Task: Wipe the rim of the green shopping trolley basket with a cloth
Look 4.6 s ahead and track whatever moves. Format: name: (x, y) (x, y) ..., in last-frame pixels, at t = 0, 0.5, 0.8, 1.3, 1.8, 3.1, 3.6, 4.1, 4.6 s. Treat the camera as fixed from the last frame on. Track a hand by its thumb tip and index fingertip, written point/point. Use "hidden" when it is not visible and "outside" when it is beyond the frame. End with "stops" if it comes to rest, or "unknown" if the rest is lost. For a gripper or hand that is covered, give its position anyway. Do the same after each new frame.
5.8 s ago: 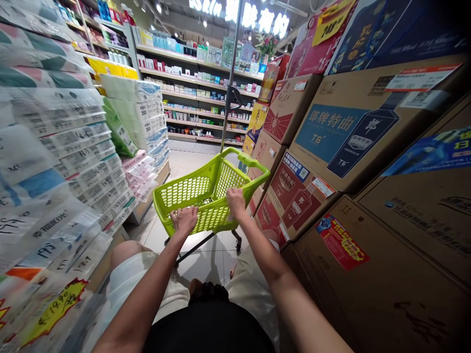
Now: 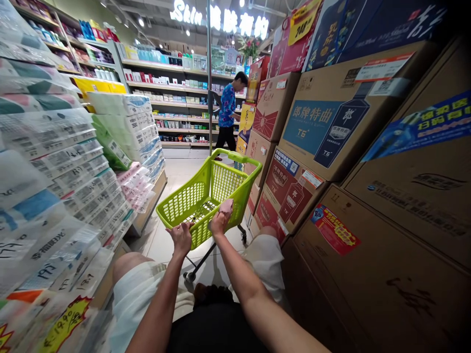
green shopping trolley: (208, 199) (207, 200) (205, 198) (202, 202) (198, 203) (186, 202) (185, 201) (185, 197) (185, 197)
pink cloth: (225, 208) (222, 218) (222, 217) (223, 216) (217, 232) (212, 202) (214, 228) (211, 241) hidden
left hand: (183, 224)/(195, 227) (186, 224)/(195, 228) (186, 225)/(194, 228) (198, 229)/(205, 231) (183, 230)/(186, 231) (199, 230)/(201, 234) (189, 235)/(186, 240) (195, 232)/(192, 236) (194, 232)/(194, 234)
right hand: (217, 214)/(216, 210) (212, 223)/(213, 216) unknown

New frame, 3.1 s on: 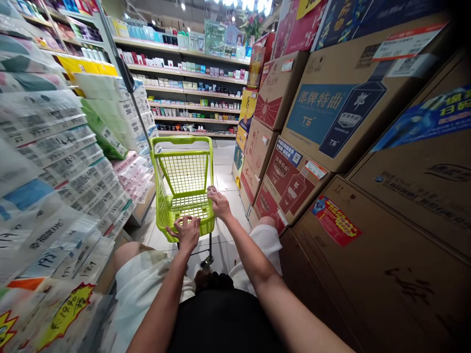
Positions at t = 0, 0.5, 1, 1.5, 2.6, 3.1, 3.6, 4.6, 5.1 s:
green shopping trolley: (185, 191) (184, 190) (184, 186) (184, 186) (182, 185) (185, 185) (187, 183) (183, 183) (182, 182)
pink cloth: (212, 191) (214, 216) (211, 229) hidden (209, 221) (229, 211) (232, 214) (221, 216) (223, 219)
left hand: (199, 219)/(201, 222) (189, 223)/(186, 228) (195, 220)/(192, 224) (194, 221)/(194, 222) (183, 218)/(193, 212) (197, 217)/(204, 212) (198, 217)/(204, 212) (204, 208)/(207, 204) (206, 209)/(208, 205)
right hand: (215, 198)/(207, 193) (214, 213)/(210, 211) (212, 219)/(212, 215) unknown

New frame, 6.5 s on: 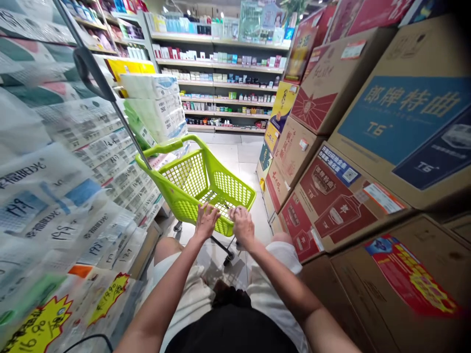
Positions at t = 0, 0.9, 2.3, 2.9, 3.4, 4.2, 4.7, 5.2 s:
green shopping trolley: (200, 189) (201, 179) (205, 174) (216, 177) (223, 177) stops
pink cloth: (234, 214) (237, 195) (227, 192) (229, 186) (210, 188) (253, 194) (260, 194) (266, 193)
left hand: (220, 213)/(221, 211) (168, 179)/(151, 174) (169, 163)/(165, 162) (185, 169)/(180, 170) (192, 170)/(189, 172) (191, 170)/(189, 171) (195, 172)/(191, 173) (197, 173)/(194, 174)
right hand: (239, 218)/(234, 211) (237, 201)/(234, 199) (228, 197)/(228, 190) (228, 193)/(224, 186) (210, 196)/(204, 188) (249, 197)/(249, 191) unknown

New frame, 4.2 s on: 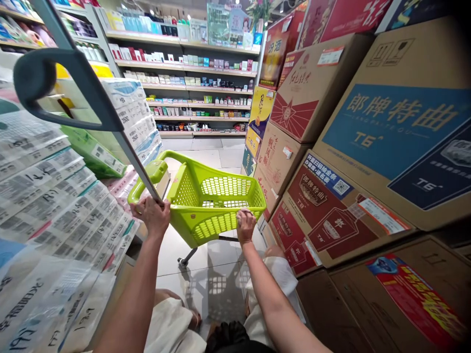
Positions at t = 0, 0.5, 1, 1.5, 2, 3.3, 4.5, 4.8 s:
green shopping trolley: (206, 199) (208, 199) (208, 198) (208, 199) (206, 199) (200, 197) stops
pink cloth: (243, 215) (250, 212) (256, 210) (262, 209) (254, 209) (232, 210) (222, 216) (221, 214)
left hand: (166, 201)/(163, 202) (170, 203)/(166, 205) (173, 204)/(170, 206) (177, 206)/(173, 209) (175, 206)/(172, 212) (178, 210)/(175, 213) (190, 214)/(184, 213) (188, 214)/(186, 215)

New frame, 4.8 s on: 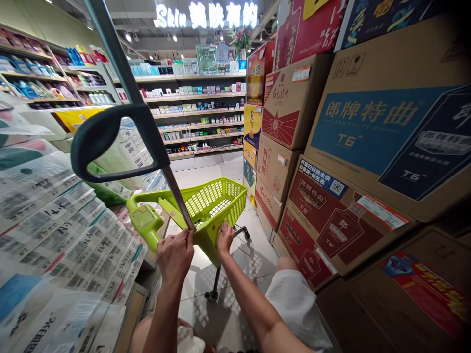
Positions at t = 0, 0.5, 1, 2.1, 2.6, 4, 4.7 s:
green shopping trolley: (200, 213) (199, 211) (201, 212) (196, 212) (190, 217) (206, 218) (207, 216)
pink cloth: (226, 227) hidden hidden (207, 222) (205, 242) (243, 232) (216, 217)
left hand: (192, 230)/(190, 232) (189, 229)/(192, 231) (190, 228)/(192, 229) (170, 237)/(169, 226) (170, 250)/(167, 229) (184, 235)/(187, 235) (177, 240)/(186, 241)
right hand: (221, 227)/(223, 218) (211, 248)/(212, 232) (212, 249)/(218, 231) (214, 231)/(201, 224) (205, 255)/(198, 237) (228, 246)/(213, 231) (225, 219)/(214, 213)

